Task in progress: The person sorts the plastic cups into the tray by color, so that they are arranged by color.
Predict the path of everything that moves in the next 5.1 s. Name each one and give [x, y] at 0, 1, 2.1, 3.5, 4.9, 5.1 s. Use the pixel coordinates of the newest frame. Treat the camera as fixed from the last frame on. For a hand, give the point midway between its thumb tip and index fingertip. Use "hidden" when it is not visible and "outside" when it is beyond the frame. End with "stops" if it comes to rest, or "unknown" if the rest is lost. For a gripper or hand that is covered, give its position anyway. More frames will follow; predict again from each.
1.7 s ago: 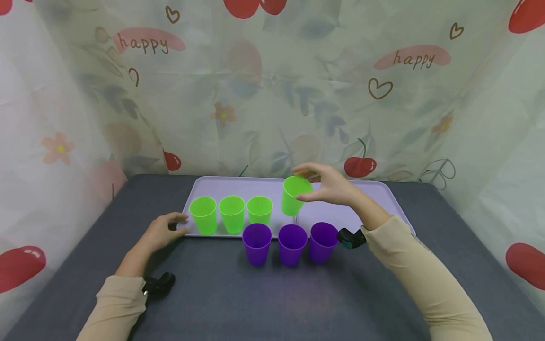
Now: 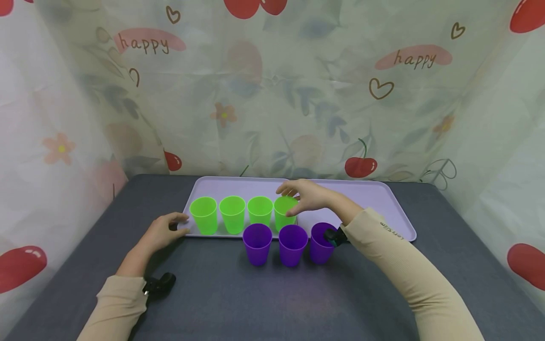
purple plastic cup: [257, 243] [257, 243] [257, 243] [257, 243] [254, 236] [254, 232]
right hand: [282, 204] [319, 192] [400, 226] [397, 230] stops

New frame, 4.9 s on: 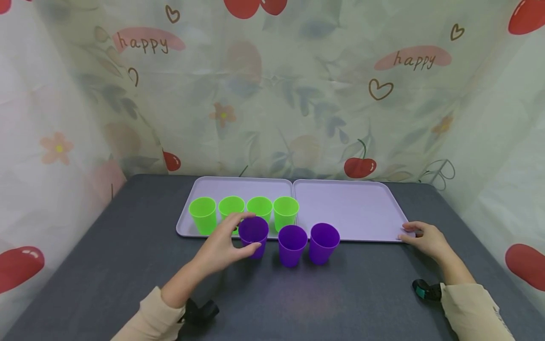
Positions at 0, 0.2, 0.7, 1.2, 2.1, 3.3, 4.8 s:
purple plastic cup: [254, 237] [254, 232] [257, 219] [270, 203] [307, 198] [313, 213] [313, 212]
left hand: [258, 227] [258, 224] [261, 211] [274, 198] [307, 192] [314, 208] [293, 218]

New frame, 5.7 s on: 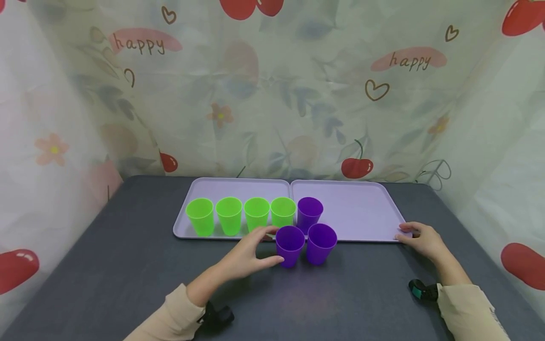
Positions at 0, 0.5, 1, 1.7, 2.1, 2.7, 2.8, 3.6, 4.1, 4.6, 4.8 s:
purple plastic cup: [290, 246] [290, 246] [289, 246] [288, 239] [288, 232] [290, 221] [290, 218] [303, 200] [319, 192] [331, 194] [335, 199]
left hand: [282, 240] [289, 237] [291, 237] [289, 231] [290, 224] [291, 213] [292, 211] [304, 194] [317, 187] [328, 190] [332, 195]

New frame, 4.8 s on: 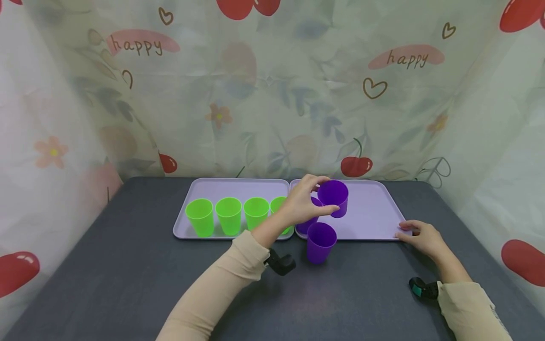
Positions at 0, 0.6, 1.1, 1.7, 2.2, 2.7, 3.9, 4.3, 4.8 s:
purple plastic cup: [334, 198] [336, 206] [335, 212] stops
left hand: [332, 193] [336, 202] [335, 205] [334, 203] [328, 202] [321, 214] [320, 234] stops

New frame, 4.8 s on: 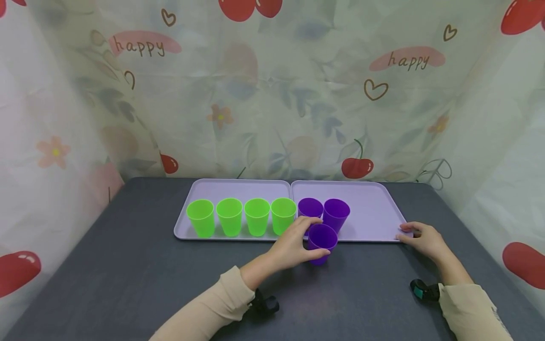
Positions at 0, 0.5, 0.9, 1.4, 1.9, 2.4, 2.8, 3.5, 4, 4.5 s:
purple plastic cup: [322, 243] [322, 244] [322, 243] [323, 240] [330, 237] [345, 234] [357, 228] [366, 219] [366, 217] hidden
left hand: [324, 234] [323, 233] [323, 231] [325, 231] [331, 230] [346, 228] [357, 223] [367, 212] [367, 211] unknown

